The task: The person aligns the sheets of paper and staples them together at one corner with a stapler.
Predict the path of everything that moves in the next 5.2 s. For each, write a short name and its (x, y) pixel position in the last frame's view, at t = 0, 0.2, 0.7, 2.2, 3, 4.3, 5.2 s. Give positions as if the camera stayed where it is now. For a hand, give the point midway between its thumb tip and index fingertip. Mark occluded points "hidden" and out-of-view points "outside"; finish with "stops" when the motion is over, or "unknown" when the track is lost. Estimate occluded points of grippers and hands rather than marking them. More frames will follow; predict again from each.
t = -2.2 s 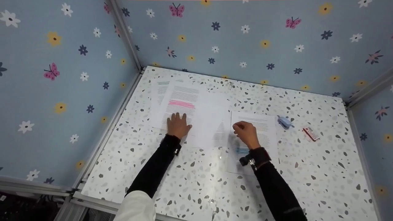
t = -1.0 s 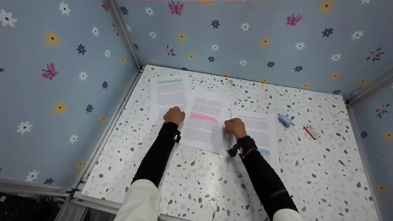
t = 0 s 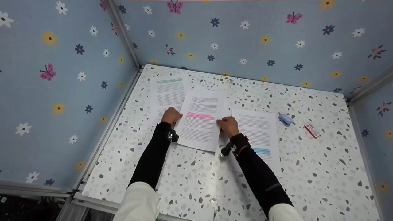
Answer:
printed sheet with pink highlight: (200, 118) (201, 117) (208, 111) (250, 120) (255, 128) (254, 136) (254, 139)
left hand: (175, 113) (176, 113) (181, 108) (224, 116) (230, 123) (228, 133) (227, 136)
right hand: (216, 121) (218, 120) (226, 114) (268, 124) (272, 129) (272, 138) (274, 141)

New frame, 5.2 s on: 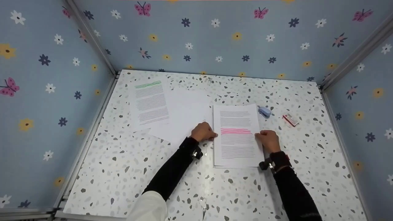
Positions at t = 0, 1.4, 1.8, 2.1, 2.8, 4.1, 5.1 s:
left hand: (210, 134) (209, 135) (208, 134) (206, 129) (208, 130) (196, 126) (151, 110)
right hand: (255, 134) (255, 132) (255, 133) (255, 133) (256, 134) (256, 130) (234, 115)

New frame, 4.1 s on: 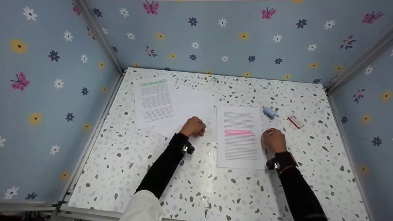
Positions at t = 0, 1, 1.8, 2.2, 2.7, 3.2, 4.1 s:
printed sheet with green highlight: (156, 101) (156, 101) (161, 104) (164, 106) (177, 114) stops
left hand: (200, 125) (156, 108) unknown
right hand: (260, 130) (239, 116) (201, 113) (193, 116) (194, 115) (198, 113) (197, 113)

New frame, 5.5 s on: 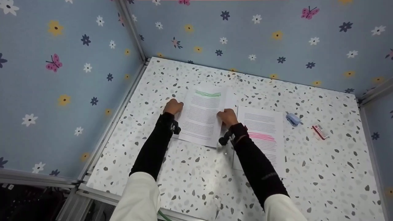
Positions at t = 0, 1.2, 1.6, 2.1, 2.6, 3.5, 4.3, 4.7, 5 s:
printed sheet with green highlight: (203, 114) (208, 109) (213, 109) (222, 111) (234, 114) (259, 130) (262, 138) stops
left hand: (175, 102) (182, 100) (188, 103) (199, 103) (208, 106) (232, 122) (235, 127) stops
right hand: (214, 112) (221, 108) (228, 109) (236, 109) (248, 110) (277, 126) (280, 134) (278, 134) (277, 135)

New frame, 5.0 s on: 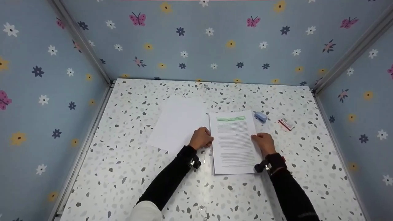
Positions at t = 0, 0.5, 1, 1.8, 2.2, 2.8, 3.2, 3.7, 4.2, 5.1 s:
left hand: (207, 135) (207, 135) (207, 136) (205, 134) (205, 135) (195, 126) (171, 115) (154, 114) (156, 116) (158, 118)
right hand: (248, 134) (249, 135) (249, 135) (253, 136) (252, 136) (249, 128) (233, 118) (208, 117) (200, 123) (199, 127)

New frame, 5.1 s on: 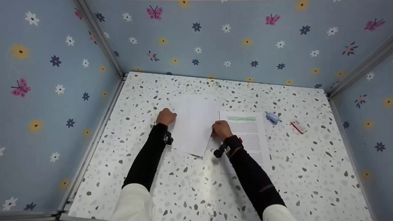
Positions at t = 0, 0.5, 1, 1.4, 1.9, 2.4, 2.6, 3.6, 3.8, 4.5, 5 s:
blank white sheet: (194, 125) (194, 123) (194, 123) (197, 120) (204, 118) (224, 126) (233, 129) (247, 138) (247, 139) stops
left hand: (168, 113) (168, 113) (169, 110) (171, 109) (179, 107) (197, 116) (206, 121) (219, 130) stops
right hand: (210, 125) (212, 125) (212, 124) (212, 120) (221, 116) (241, 122) (250, 125) (262, 132) stops

